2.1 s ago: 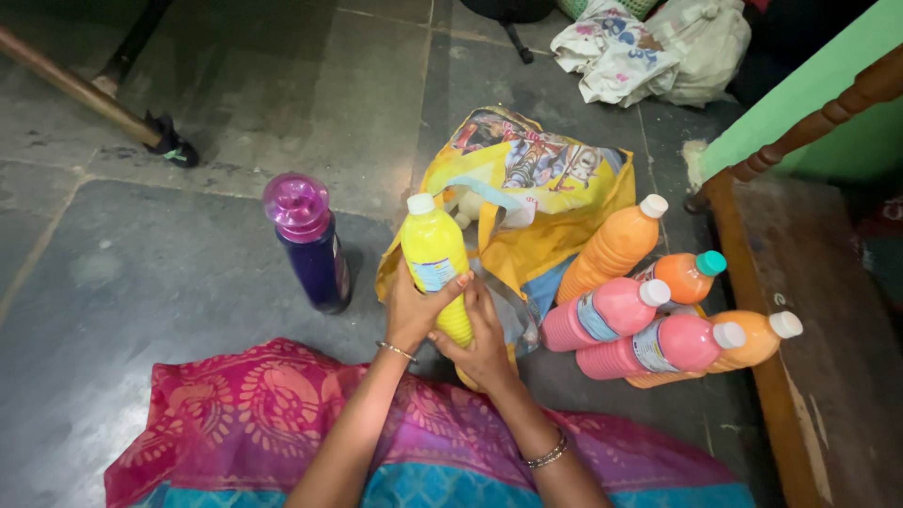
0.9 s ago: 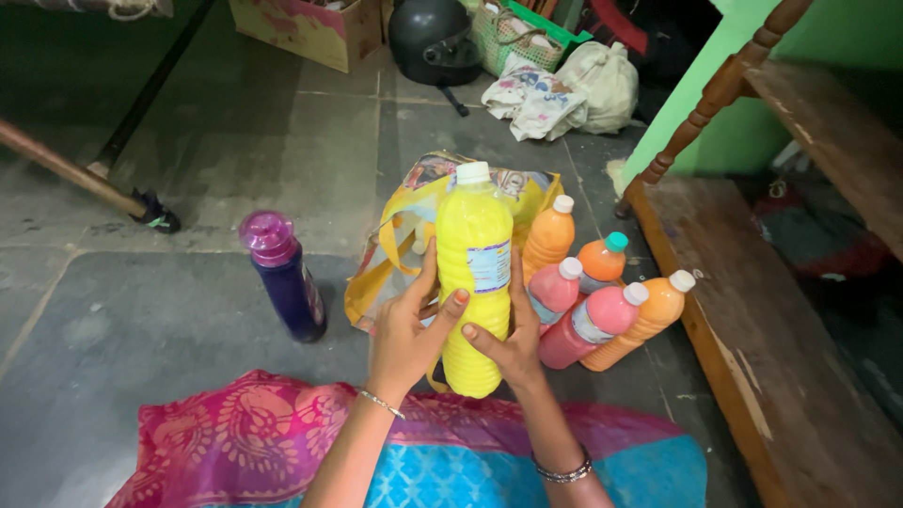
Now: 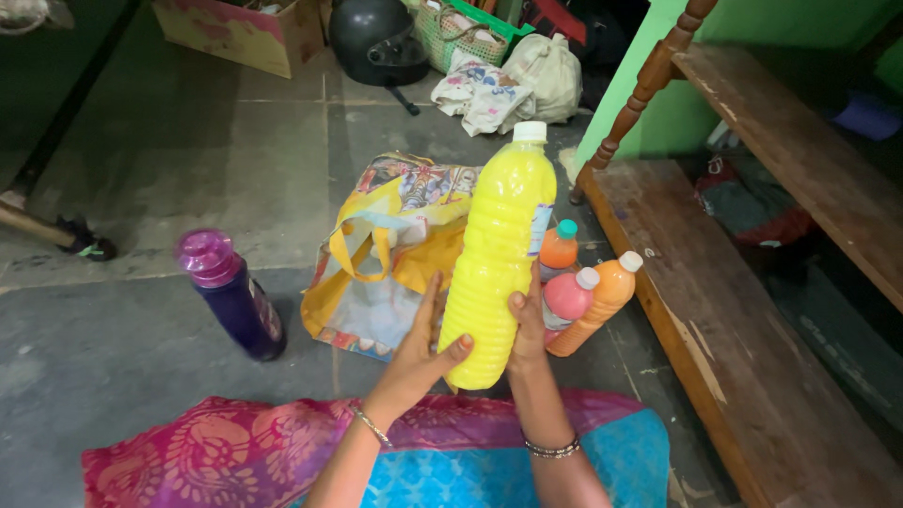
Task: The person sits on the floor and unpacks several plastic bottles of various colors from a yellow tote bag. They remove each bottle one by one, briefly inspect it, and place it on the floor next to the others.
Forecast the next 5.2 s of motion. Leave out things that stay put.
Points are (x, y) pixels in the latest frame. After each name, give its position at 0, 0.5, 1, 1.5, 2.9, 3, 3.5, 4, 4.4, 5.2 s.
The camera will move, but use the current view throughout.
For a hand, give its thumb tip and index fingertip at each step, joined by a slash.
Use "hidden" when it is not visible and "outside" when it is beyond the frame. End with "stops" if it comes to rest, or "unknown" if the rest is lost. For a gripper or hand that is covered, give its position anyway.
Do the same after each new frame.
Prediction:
yellow plastic bottle with white cap: (498, 261) (490, 258) (449, 262) (407, 281) (430, 279) (430, 275) (431, 276) (439, 282) (464, 279) (626, 303)
left hand: (471, 337)/(438, 274) (489, 351)/(451, 286) (456, 342)/(403, 286) (424, 349)/(365, 300) (425, 356)/(378, 300) (430, 355)/(379, 301) (412, 352)/(391, 291) (404, 352)/(407, 301) (428, 338)/(438, 300) (567, 330)/(568, 316)
right hand: (514, 298)/(509, 241) (497, 264)/(504, 230) (448, 273)/(468, 229) (410, 304)/(436, 259) (403, 305)/(448, 260) (411, 296)/(445, 257) (446, 279)/(435, 252) (484, 260)/(422, 257) (512, 263)/(444, 249) (646, 304)/(631, 268)

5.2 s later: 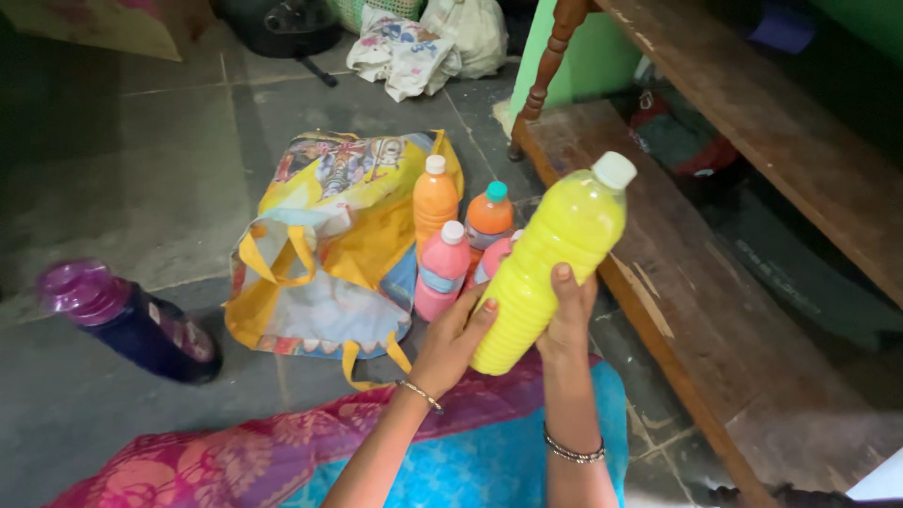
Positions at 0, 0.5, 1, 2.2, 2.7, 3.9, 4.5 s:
yellow plastic bottle with white cap: (546, 265) (625, 267) (623, 279) (579, 289) (580, 288) (577, 288) (572, 304)
left hand: (491, 304)/(496, 287) (549, 298)/(532, 238) (546, 302)/(527, 241) (544, 305)/(529, 248) (547, 304)/(531, 249) (496, 288)/(479, 233) (399, 290)/(372, 241)
right hand: (560, 266)/(548, 228) (614, 256)/(667, 233) (602, 262)/(672, 256) (563, 278)/(614, 263) (566, 273)/(619, 257) (558, 268)/(635, 244) (455, 282)/(489, 233)

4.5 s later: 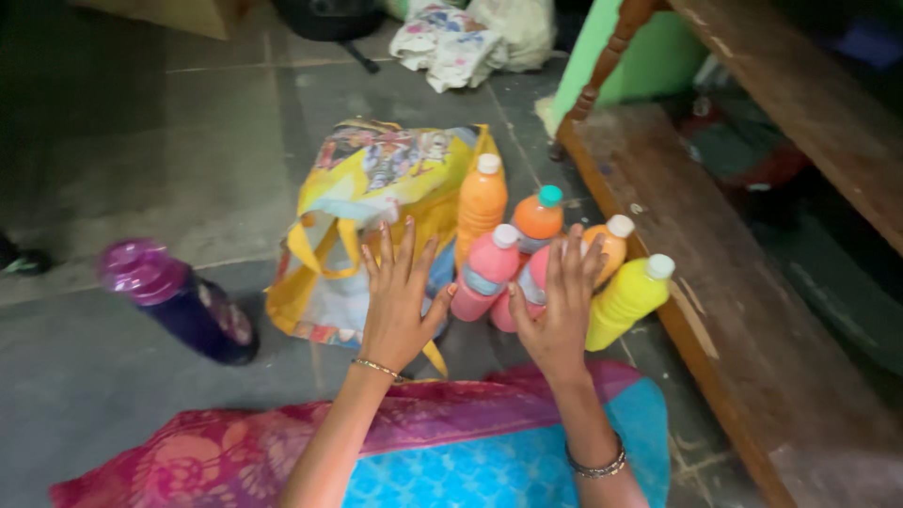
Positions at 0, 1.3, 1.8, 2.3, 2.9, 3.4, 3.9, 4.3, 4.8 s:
left hand: (454, 288)/(431, 236) (335, 291)/(308, 255) (283, 278)/(253, 227) (324, 225)/(243, 162) (315, 222)/(244, 170) (320, 234)/(260, 186) (321, 249)/(291, 195) (326, 262)/(326, 257) (319, 266)/(309, 230)
right hand: (511, 284)/(556, 238) (340, 308)/(338, 283) (364, 264)/(400, 219) (417, 200)/(421, 181) (411, 205)/(408, 189) (374, 217)/(364, 177) (352, 238)/(337, 230) (349, 242)/(348, 233) (345, 238)/(336, 230)

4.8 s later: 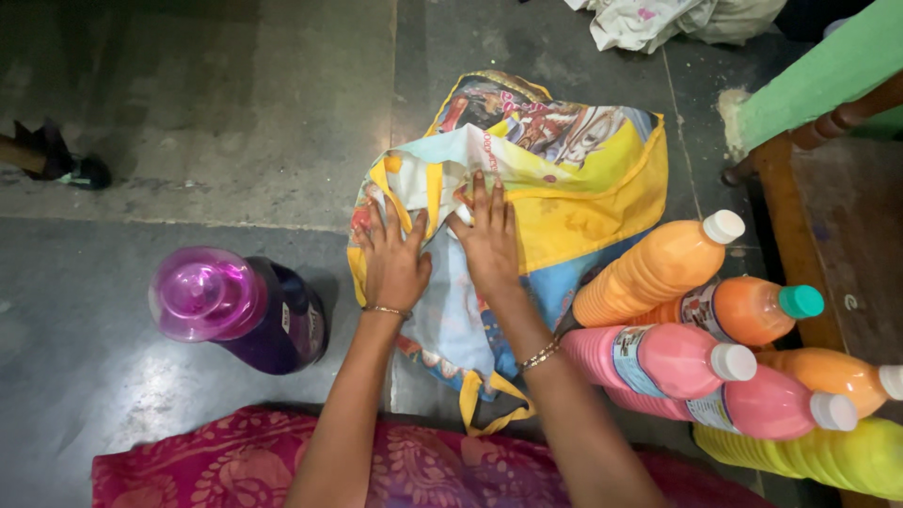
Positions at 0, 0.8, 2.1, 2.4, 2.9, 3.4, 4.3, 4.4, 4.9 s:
white plastic bottle with blue label: (461, 213) (448, 274) (487, 360) (465, 332) (461, 325) (462, 311) (437, 306) (432, 307) (451, 338)
yellow printed tote bag: (508, 216) (507, 228) (501, 261) stops
left hand: (424, 258)/(423, 211) (423, 278)/(427, 243) (452, 358)/(458, 322) (460, 357)/(439, 297) (459, 362)/(429, 289) (439, 344)/(428, 274) (472, 323)/(408, 260) (455, 313)/(398, 260) (418, 305)/(409, 254)
right hand: (461, 228)/(452, 213) (445, 340)/(428, 320) (502, 384)/(516, 338) (469, 317)/(486, 280) (430, 322)/(490, 280) (428, 329)/(505, 277) (420, 360)/(477, 294) (417, 367)/(478, 295) (422, 393)/(476, 307)

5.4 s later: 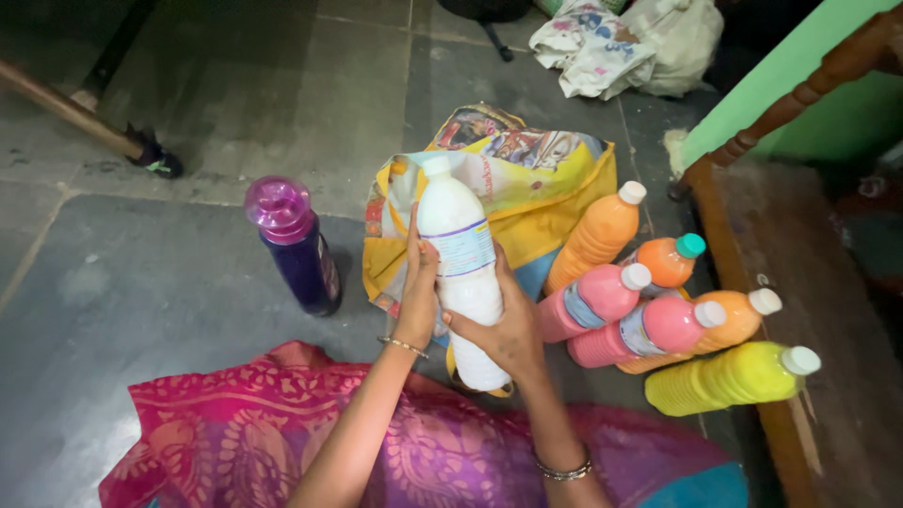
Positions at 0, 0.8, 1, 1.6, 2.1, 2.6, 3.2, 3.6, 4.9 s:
white plastic bottle with blue label: (463, 274) (573, 265) (598, 250) (600, 261) (605, 263) (587, 272) (558, 298) (555, 292) (542, 288)
left hand: (424, 244)/(418, 208) (548, 313)/(511, 230) (588, 337)/(533, 245) (568, 318)/(547, 253) (613, 331)/(558, 255) (609, 334)/(544, 266) (535, 335)/(544, 295) (549, 333)/(520, 285) (512, 329)/(521, 284)
right hand: (446, 315)/(493, 240) (547, 300)/(602, 229) (580, 283)/(641, 222) (595, 355)/(646, 283) (593, 347)/(643, 281) (589, 366)/(639, 299) (603, 373)/(601, 288) (580, 370)/(597, 288) (545, 384)/(591, 294)

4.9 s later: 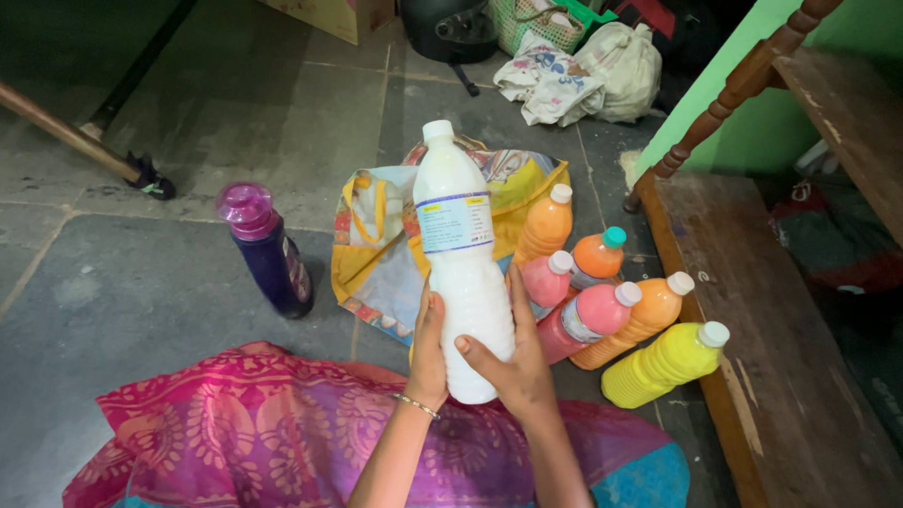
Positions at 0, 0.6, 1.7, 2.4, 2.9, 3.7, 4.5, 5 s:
white plastic bottle with blue label: (461, 261) (479, 242) (490, 254) (493, 255) (501, 258) (495, 244) (505, 263) (518, 272)
left hand: (433, 295)/(451, 263) (516, 296)/(446, 237) (520, 291)/(488, 231) (507, 289)/(485, 230) (514, 266)/(501, 233) (448, 194)/(485, 187) (488, 205)/(502, 193) (501, 218)/(513, 202)
right hand: (459, 339)/(508, 268) (476, 319)/(537, 270) (490, 339)/(524, 275) (485, 334)/(527, 268) (512, 340)/(528, 279) (484, 323)/(548, 272) (538, 338)/(505, 298) (578, 321)/(494, 309)

